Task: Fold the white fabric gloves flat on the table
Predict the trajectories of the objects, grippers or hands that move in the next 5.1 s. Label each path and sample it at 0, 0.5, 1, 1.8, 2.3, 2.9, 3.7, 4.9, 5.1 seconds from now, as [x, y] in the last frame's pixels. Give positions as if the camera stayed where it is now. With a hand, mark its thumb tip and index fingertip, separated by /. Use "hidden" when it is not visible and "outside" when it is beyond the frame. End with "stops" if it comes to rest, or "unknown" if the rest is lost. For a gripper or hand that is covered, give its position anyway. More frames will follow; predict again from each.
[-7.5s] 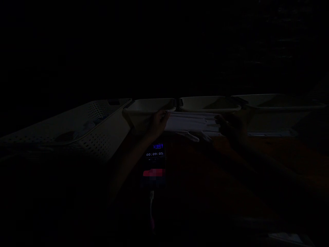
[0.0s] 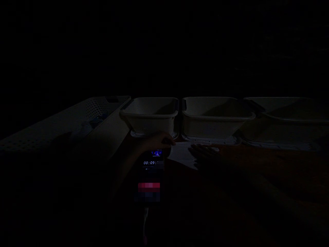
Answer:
white fabric glove: [187, 154] [186, 154] [194, 148] stops
left hand: [172, 147]/[175, 145] [172, 150]/[175, 149] [177, 154]/[180, 153] [174, 154]/[180, 153] [177, 151]/[180, 151] [179, 150]/[182, 150] [181, 152]/[183, 148] [177, 154]/[185, 149] [177, 153]/[185, 150]
right hand: [197, 164]/[191, 150] [197, 160]/[189, 152] [190, 167]/[181, 158] [188, 166]/[180, 157] [189, 166]/[182, 156] [188, 164]/[180, 157] unknown

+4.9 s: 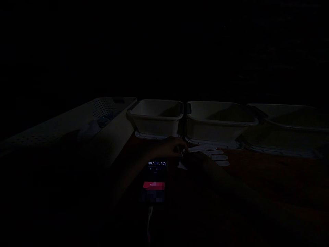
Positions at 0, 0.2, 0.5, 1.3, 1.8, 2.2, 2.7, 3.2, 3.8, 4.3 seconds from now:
left hand: [181, 155]/[189, 152] [180, 155]/[188, 152] [179, 157]/[184, 155] [177, 160]/[179, 158] [177, 157]/[178, 155] [177, 157]/[180, 155] [177, 156]/[182, 154] [177, 156]/[184, 153] [180, 153]/[183, 152] [181, 149]/[181, 151]

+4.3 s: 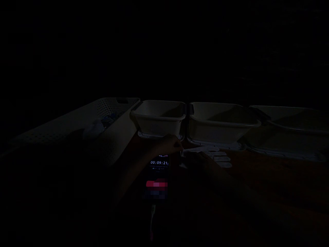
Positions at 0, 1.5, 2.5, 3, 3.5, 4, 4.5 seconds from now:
left hand: [184, 150]/[183, 151] [181, 152]/[182, 150] [181, 156]/[182, 155] [180, 157]/[182, 157] [178, 157]/[181, 156] [179, 156]/[182, 155] [179, 150]/[182, 152]
right hand: [191, 169]/[183, 159] [192, 175]/[183, 174] [195, 167]/[185, 158] stops

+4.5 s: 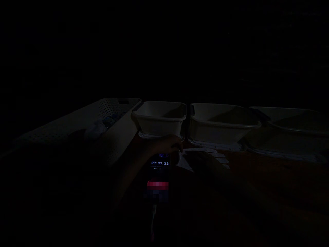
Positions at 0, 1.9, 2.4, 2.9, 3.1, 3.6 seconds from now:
white fabric glove: [197, 151] [192, 157] [192, 158] [197, 159] [193, 160] [192, 158]
left hand: [179, 151]/[183, 152] [181, 158]/[183, 151] [178, 161]/[183, 150] stops
right hand: [196, 165]/[186, 158] [196, 164]/[190, 151] [197, 165]/[191, 151] [210, 160]/[203, 150] [198, 162]/[188, 151] [196, 166]/[190, 152]

